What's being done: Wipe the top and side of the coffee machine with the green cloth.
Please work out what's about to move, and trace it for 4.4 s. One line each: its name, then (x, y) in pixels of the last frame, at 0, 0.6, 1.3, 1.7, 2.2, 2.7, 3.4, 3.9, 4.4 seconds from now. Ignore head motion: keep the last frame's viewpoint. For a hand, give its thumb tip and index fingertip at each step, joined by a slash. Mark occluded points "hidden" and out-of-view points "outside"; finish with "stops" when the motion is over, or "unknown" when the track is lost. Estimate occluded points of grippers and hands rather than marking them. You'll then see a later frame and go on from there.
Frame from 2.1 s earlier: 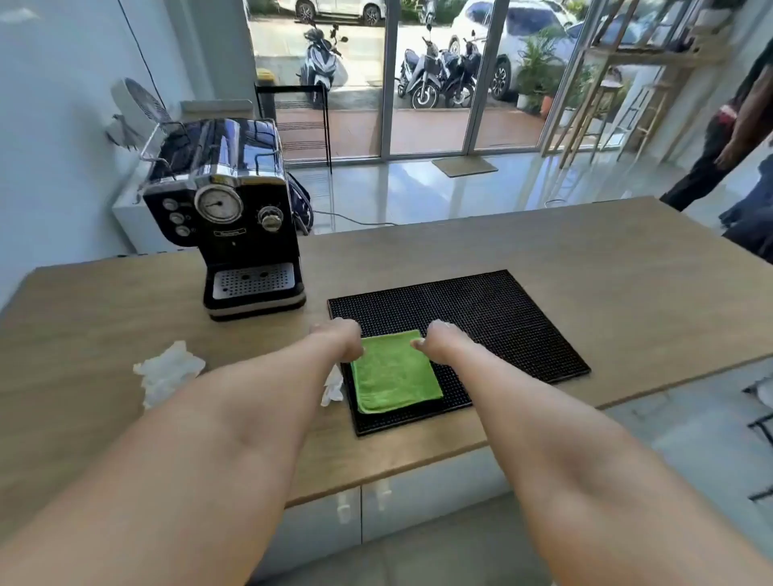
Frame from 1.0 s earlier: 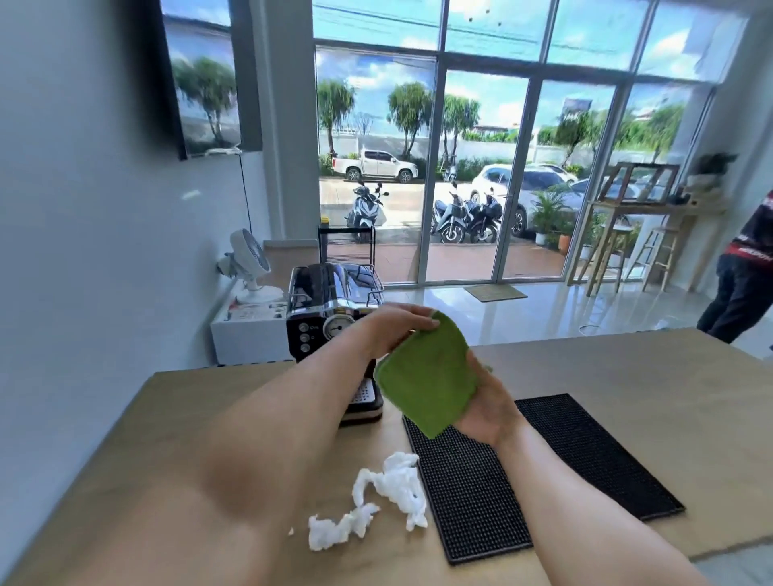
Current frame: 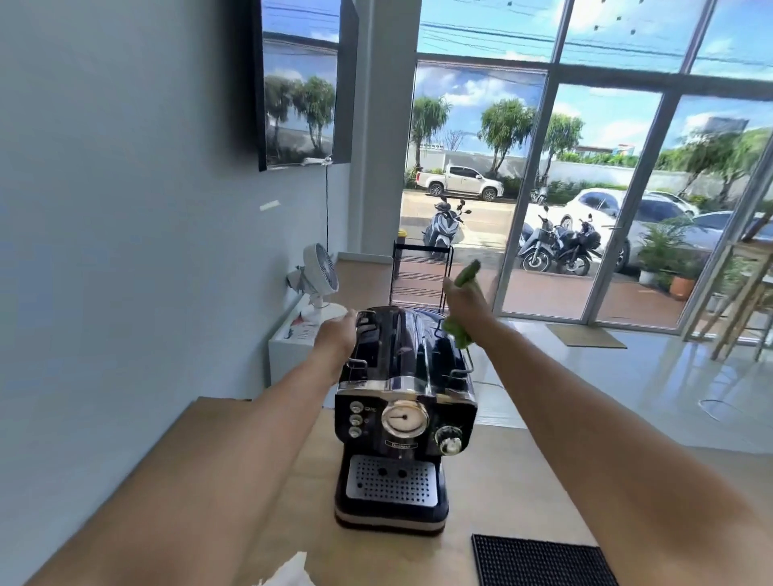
green cloth: (460, 312) (381, 299) (377, 351) (386, 392) (369, 393) (403, 336) (436, 392) (380, 324) (379, 318)
left hand: (349, 310)/(349, 323) (348, 328)/(361, 340) (352, 322)/(360, 336) (350, 324)/(359, 339) (353, 323)/(358, 339) (352, 325)/(364, 336) (351, 323)/(361, 332) (347, 328)/(352, 337) (344, 337)/(353, 336)
right hand: (443, 273)/(446, 293) (384, 299)/(385, 315) (379, 352)/(387, 378) (410, 410)/(376, 391) (404, 395)/(362, 384) (384, 316)/(385, 319) (422, 375)/(389, 381) (385, 322)/(376, 316) (367, 301)/(375, 316)

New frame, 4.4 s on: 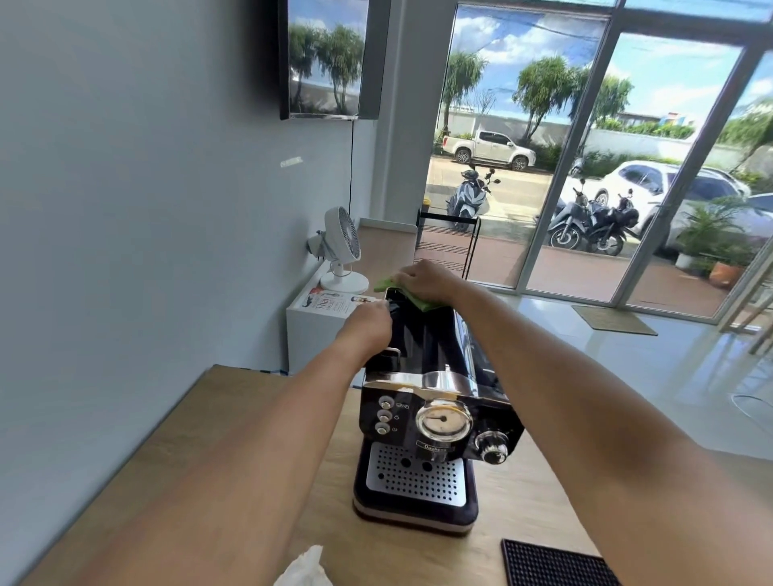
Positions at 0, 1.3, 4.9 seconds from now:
green cloth: (412, 296) hidden (430, 328)
right hand: (399, 276)/(407, 293) (478, 296)/(477, 293) (421, 339)/(419, 313)

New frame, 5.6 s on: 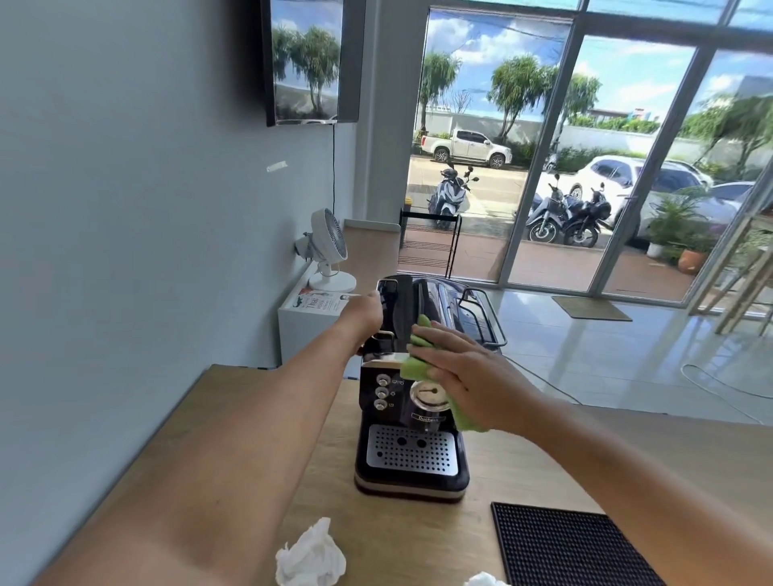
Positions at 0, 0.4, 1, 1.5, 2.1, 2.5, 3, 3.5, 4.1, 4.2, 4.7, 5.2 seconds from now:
green cloth: (426, 367) (379, 369) (553, 440) (407, 303) (402, 288) (424, 299) (423, 307) (441, 324) (407, 278) (412, 279) (437, 281) (475, 303)
left hand: (373, 296)/(384, 317) (374, 297)/(380, 314) (374, 296)/(380, 316) (370, 295)/(373, 310) (374, 289)/(363, 299) (374, 292)/(371, 304) (373, 292)/(366, 302) (370, 294)/(376, 312) (374, 290)/(364, 299) (373, 290)/(363, 299) (372, 290)/(359, 294) (369, 297)/(368, 307)
right hand: (428, 365)/(402, 340) (403, 382)/(387, 376) (548, 392)/(508, 371) (410, 301)/(405, 288) (402, 295)/(396, 291) (421, 295)/(409, 288) (421, 301)/(411, 290) (442, 319)/(427, 318) (409, 278)/(413, 285) (414, 281)/(417, 288) (426, 268)/(433, 275) (469, 301)/(464, 288)

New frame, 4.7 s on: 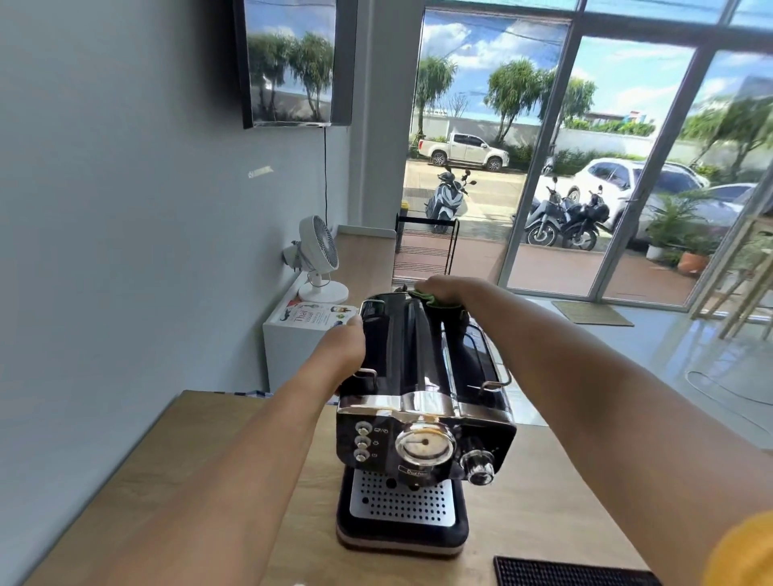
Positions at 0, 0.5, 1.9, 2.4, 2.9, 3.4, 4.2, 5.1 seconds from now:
green cloth: (430, 300) (474, 325) (438, 332) (412, 347) (410, 396) (411, 317) (404, 422) (527, 437)
left hand: (354, 315)/(340, 318) (351, 323)/(350, 332) (346, 330)/(351, 331) (348, 322)/(352, 333) (349, 319)/(349, 333) (344, 322)/(346, 322) (342, 333)/(348, 337) (372, 332)/(354, 345)
right hand: (418, 285)/(426, 292) (466, 325)/(461, 308) (415, 362)/(409, 333) (400, 383)/(378, 359) (388, 386)/(368, 361) (397, 290)/(397, 290) (413, 449)/(394, 400) (537, 429)/(512, 406)

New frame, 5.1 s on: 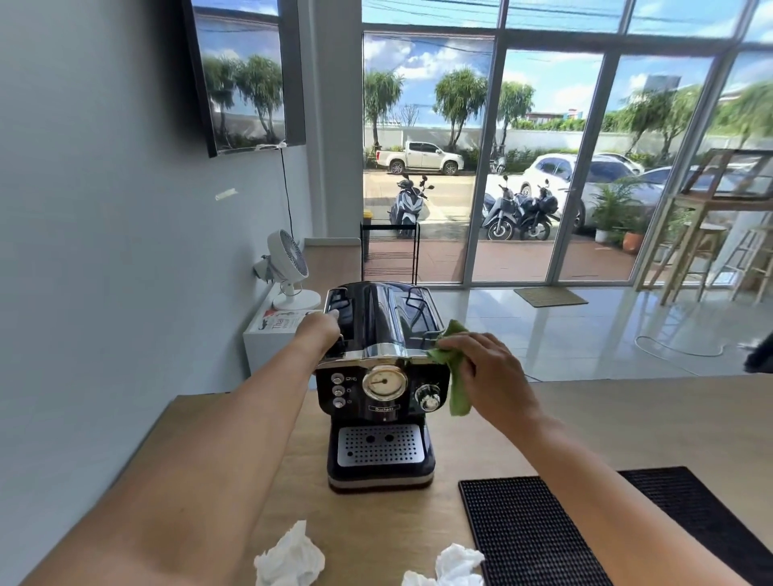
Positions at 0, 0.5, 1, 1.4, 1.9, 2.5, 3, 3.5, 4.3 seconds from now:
green cloth: (454, 364) (439, 369) (359, 371) (373, 371) (417, 367) (404, 366) (393, 366) (367, 332) (363, 310)
left hand: (337, 309)/(325, 324) (337, 309)/(324, 325) (337, 310)/(345, 331) (332, 317)/(343, 335) (335, 304)/(339, 321) (334, 305)/(331, 321) (333, 304)/(331, 319) (332, 310)/(328, 316) (329, 301)/(325, 307)
right hand: (461, 357)/(442, 343) (452, 366)/(429, 359) (353, 381)/(347, 370) (372, 389)/(356, 370) (424, 376)/(408, 351) (411, 352)/(392, 335) (400, 371)/(385, 344) (369, 330)/(368, 308) (362, 303)/(366, 283)

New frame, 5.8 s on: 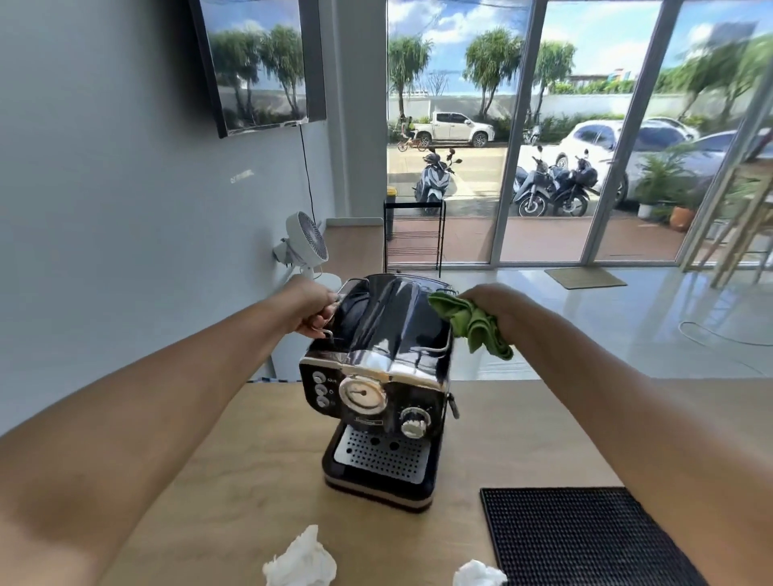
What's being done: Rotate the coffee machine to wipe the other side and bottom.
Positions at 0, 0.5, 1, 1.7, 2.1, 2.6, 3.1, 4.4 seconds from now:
green cloth: (471, 323) (444, 388) (521, 404) (460, 332) (446, 310) (472, 371) (463, 297) (490, 363)
black espresso coffee machine: (385, 387) (399, 392) (398, 392) (404, 391) (403, 391) (399, 394) (407, 385) (413, 384)
left hand: (337, 296)/(342, 303) (401, 280)/(388, 292) (407, 277)/(400, 278) (409, 283)/(407, 275) (407, 285)/(406, 276) (415, 285)/(406, 275) (460, 284)/(426, 272) (458, 295)/(442, 277)
right hand: (462, 308)/(457, 317) (430, 343)/(413, 361) (492, 370)/(475, 370) (448, 300)/(444, 282) (437, 296)/(432, 269) (465, 346)/(456, 313) (459, 280)/(448, 294) (499, 334)/(463, 339)

